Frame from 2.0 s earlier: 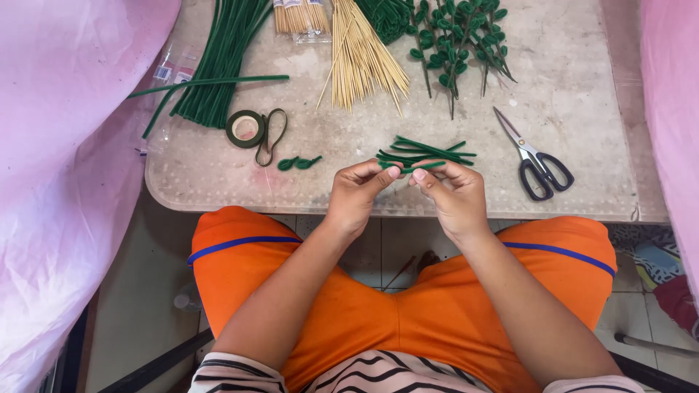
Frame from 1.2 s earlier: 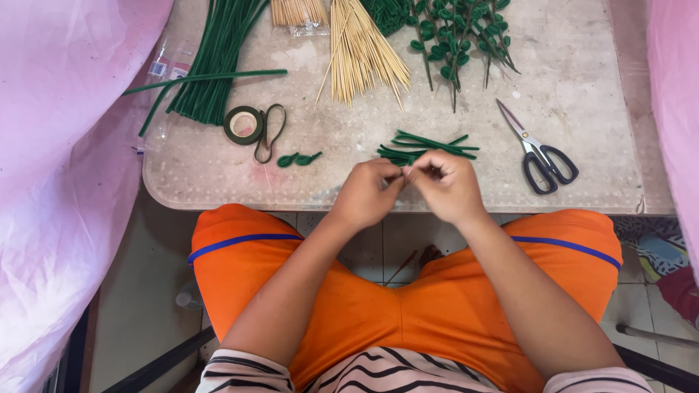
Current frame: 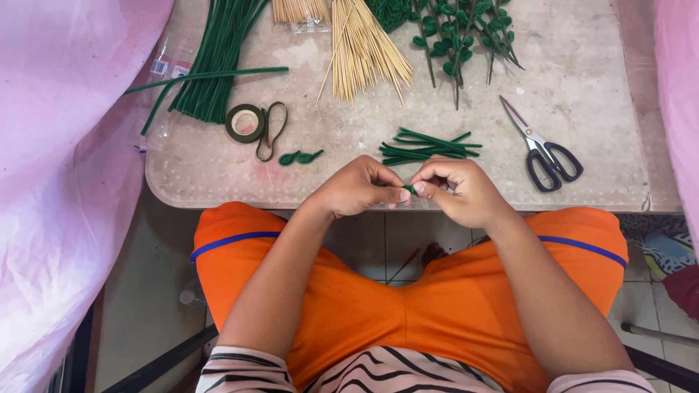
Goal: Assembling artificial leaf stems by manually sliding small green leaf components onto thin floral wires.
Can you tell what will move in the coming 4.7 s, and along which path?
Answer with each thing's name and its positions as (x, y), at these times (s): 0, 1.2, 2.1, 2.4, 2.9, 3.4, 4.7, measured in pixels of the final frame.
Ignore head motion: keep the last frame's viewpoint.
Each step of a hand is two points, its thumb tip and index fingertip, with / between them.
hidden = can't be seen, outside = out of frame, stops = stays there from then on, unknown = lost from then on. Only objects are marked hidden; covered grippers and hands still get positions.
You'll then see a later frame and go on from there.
green pipe cleaner leaf piece: (410, 189) (392, 188) (391, 191) (381, 192) (293, 134) hidden (306, 146)
left hand: (407, 196)/(413, 196) (388, 187)/(396, 190) (389, 197)/(394, 198) (373, 196)/(381, 197) (289, 147)/(291, 142) (307, 145)/(306, 137) (408, 189)/(405, 203)
right hand: (414, 186)/(413, 190) (402, 187)/(401, 195) (396, 190)/(405, 206) (389, 199)/(396, 210) (434, 158)/(439, 149) (444, 151)/(436, 149) (422, 161)/(410, 148)

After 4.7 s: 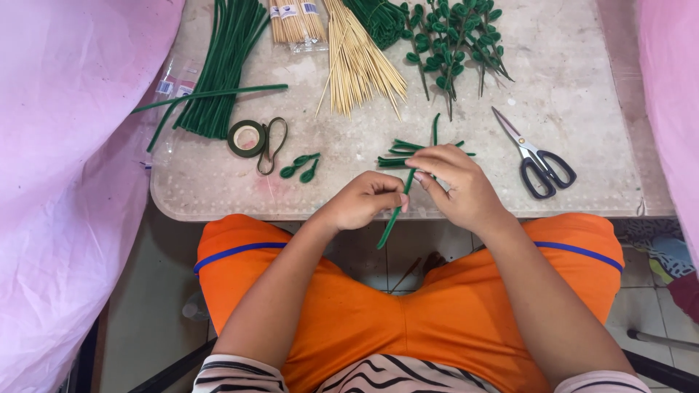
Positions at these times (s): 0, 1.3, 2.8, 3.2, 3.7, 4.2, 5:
green pipe cleaner leaf piece: (399, 207) (406, 177) (410, 184) (416, 195) (428, 185) (420, 185) (424, 168)
left hand: (404, 197)/(401, 212) (401, 179)/(401, 174) (397, 184)/(403, 184) (406, 196)/(414, 193) (397, 182)/(408, 181) (404, 198)/(416, 200) (414, 181)/(410, 169)
right hand: (417, 171)/(405, 159) (412, 180)/(408, 177) (415, 187)/(410, 186) (418, 191)/(415, 197) (407, 195)/(406, 191) (413, 204)/(412, 210) (420, 180)/(421, 174)

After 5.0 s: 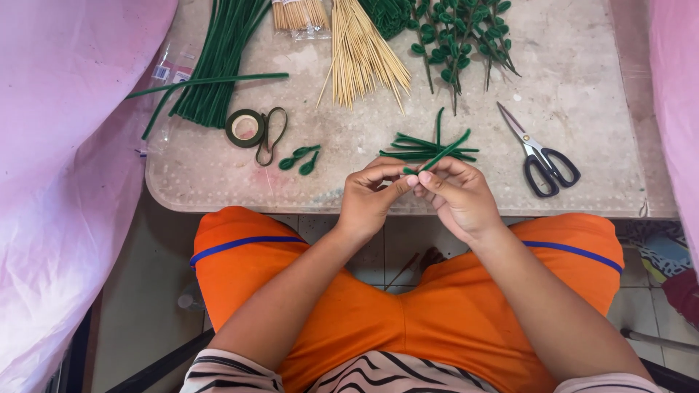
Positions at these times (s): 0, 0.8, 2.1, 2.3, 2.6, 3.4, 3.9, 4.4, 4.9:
green pipe cleaner leaf piece: (427, 166) (418, 190) (424, 177) (425, 180) (422, 188) (417, 189) (415, 206) (404, 207) (401, 198)
left hand: (417, 179)/(413, 167) (397, 193)/(395, 196) (415, 178)/(415, 171) (420, 181)/(415, 183) (414, 196)/(409, 197) (415, 201)/(416, 209) (423, 217)/(423, 218) (401, 215)/(406, 218) (393, 209)/(397, 211)
right hand: (422, 178)/(423, 172) (417, 196)/(416, 200) (414, 181)/(412, 176) (427, 182)/(424, 177) (426, 187)/(420, 193) (420, 186)/(418, 187) (420, 203)/(410, 199) (420, 207)/(415, 221) (409, 196)/(403, 195)

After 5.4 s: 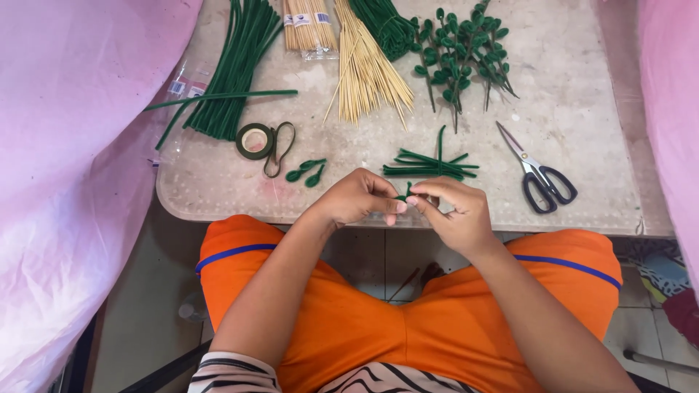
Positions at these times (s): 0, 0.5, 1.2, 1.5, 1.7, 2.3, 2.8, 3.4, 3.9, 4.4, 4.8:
green pipe cleaner leaf piece: (404, 196) (402, 213) (359, 168) (307, 150) (332, 152) stops
short green pipe cleaner: (440, 157) (440, 157) (440, 157) (442, 158) (436, 157) (428, 149) (438, 155) (394, 184) (403, 236) (423, 211) (425, 210)
left hand: (404, 207)/(404, 210) (401, 222)/(403, 221) (359, 182)/(363, 180) (312, 159)/(308, 149) (338, 155)/(335, 139) (560, 378)/(555, 371) (496, 282)/(491, 290) (383, 173)/(389, 176) (407, 210)/(415, 211) (410, 198)/(413, 192) (413, 202)/(412, 188)
right hand: (410, 196)/(412, 190) (412, 211)/(413, 222) (414, 217)/(412, 220) (439, 189)/(440, 173) (441, 188)/(439, 181) (449, 180)/(441, 165) (459, 188)/(455, 178) (426, 206)/(419, 202) (423, 199)/(414, 193) (416, 203)/(417, 203) (417, 202)/(419, 199)

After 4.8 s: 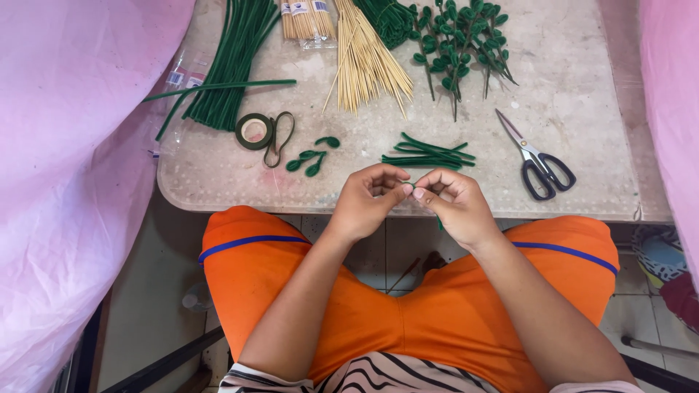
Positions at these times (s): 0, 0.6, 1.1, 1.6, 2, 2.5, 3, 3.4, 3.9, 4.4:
short green pipe cleaner: (422, 195) (413, 197) (427, 200) (423, 192) (421, 194) (413, 195) (418, 209) (423, 197) (426, 178) (433, 170)
left hand: (410, 189)/(408, 175) (396, 189)/(400, 194) (406, 189)/(392, 212) (413, 192)/(419, 190) (403, 186)/(409, 185) (399, 192)/(405, 194) (407, 179)/(412, 180) (407, 183)/(411, 189) (412, 186)/(418, 189) (422, 183)/(423, 182)
right hand: (414, 189)/(416, 186) (412, 195)/(411, 198) (413, 200)/(412, 203) (420, 196)/(419, 195) (418, 196)/(415, 192) (419, 190)/(415, 191) (420, 202)/(410, 195) (417, 195)/(420, 192) (420, 192)/(424, 199) (423, 183)/(428, 180)

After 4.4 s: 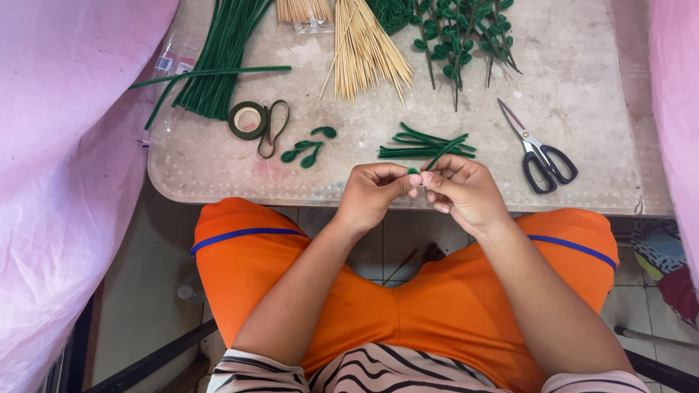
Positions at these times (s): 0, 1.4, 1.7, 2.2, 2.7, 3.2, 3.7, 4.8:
short green pipe cleaner: (431, 163) (426, 193) (435, 168) (434, 169) (435, 167) (428, 165) (415, 171) (424, 185)
left hand: (420, 175)/(421, 175) (405, 207)/(410, 208) (425, 184)/(425, 162) (423, 175)/(424, 168) (419, 173)/(421, 169) (419, 178)/(418, 158) (405, 167)/(409, 168) (417, 198)/(421, 193)
right hand: (422, 175)/(426, 172) (419, 200)/(412, 200) (422, 177)/(425, 172) (424, 174)/(426, 167) (427, 174)/(426, 170) (421, 171)/(422, 163) (432, 170)/(433, 168) (417, 186)/(414, 188)

